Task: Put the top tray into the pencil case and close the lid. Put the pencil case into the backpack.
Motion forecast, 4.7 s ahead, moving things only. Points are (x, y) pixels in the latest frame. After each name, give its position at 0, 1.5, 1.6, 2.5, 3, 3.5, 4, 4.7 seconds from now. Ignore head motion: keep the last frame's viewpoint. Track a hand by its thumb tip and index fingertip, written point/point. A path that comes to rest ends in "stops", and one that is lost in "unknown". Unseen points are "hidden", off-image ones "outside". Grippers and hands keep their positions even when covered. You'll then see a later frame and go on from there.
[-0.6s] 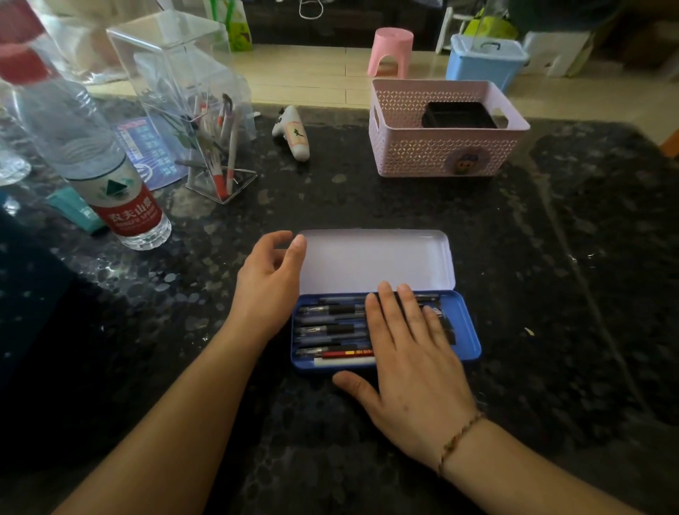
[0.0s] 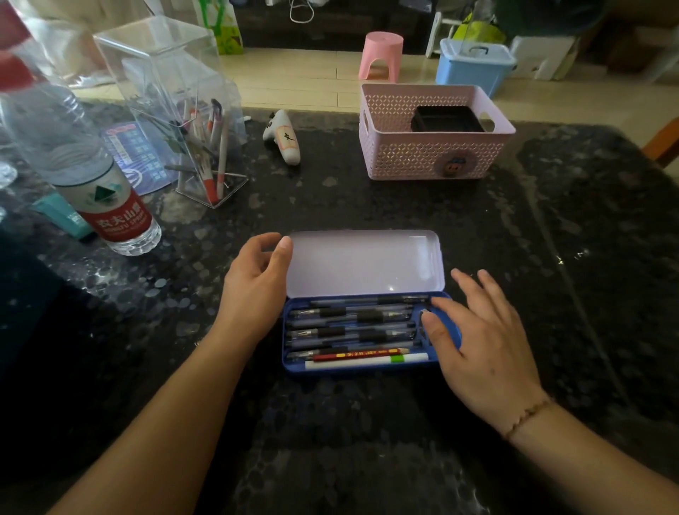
blue printed tin pencil case: (367, 301) (371, 300) (372, 300) (381, 328) (374, 329) (405, 284) hidden hidden
left hand: (285, 236)/(281, 231) (287, 236)/(283, 231) (287, 236)/(283, 230) (286, 300)/(303, 303) (319, 347)/(300, 327) (339, 301)/(332, 273) unknown
right hand: (428, 309)/(431, 296) (293, 369)/(315, 309) (296, 369)/(315, 313) (474, 285)/(449, 280) (432, 329)/(456, 285) (463, 290)/(474, 270) unknown

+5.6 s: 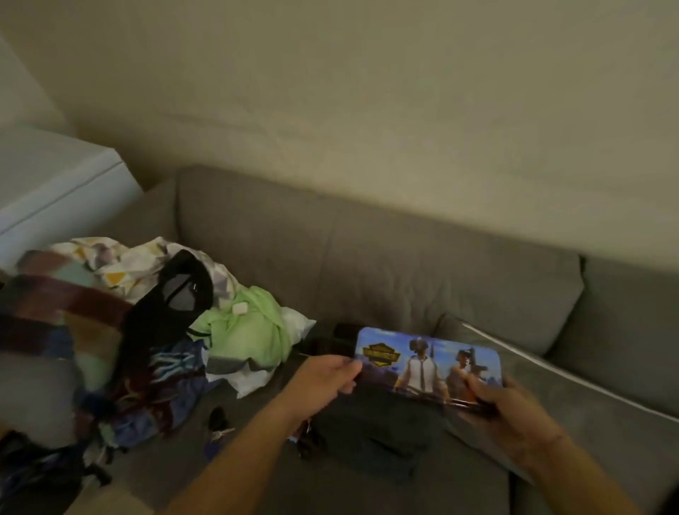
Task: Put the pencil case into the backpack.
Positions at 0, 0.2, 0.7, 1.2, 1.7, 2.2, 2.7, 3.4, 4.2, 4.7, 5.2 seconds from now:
blue printed tin pencil case: (428, 367) (451, 359) (434, 356) (433, 353) (424, 370) (418, 349) (389, 366) hidden hidden hidden hidden
dark gray backpack: (371, 414) (371, 414) (371, 390) (369, 383) (372, 375) (371, 391) (369, 380) (364, 378) (373, 380) (373, 394) (375, 400)
left hand: (358, 365)/(363, 376) (362, 365)/(364, 371) (379, 361)/(374, 360) (370, 363)/(369, 370) (379, 345)/(391, 343) (355, 379)/(382, 337) (356, 372)/(381, 327) (347, 366)/(349, 371) (364, 354)/(364, 356) (364, 380)/(367, 370) (367, 372)/(370, 361)
right hand: (456, 379)/(458, 364) (475, 359)/(486, 356) (449, 374)/(457, 340) (446, 370)/(453, 339) (438, 390)/(435, 357) (430, 369)/(432, 335) (391, 372)/(387, 356) (378, 338)/(376, 345) (361, 351)/(371, 358) (371, 365)/(379, 366) (372, 368)/(382, 376)

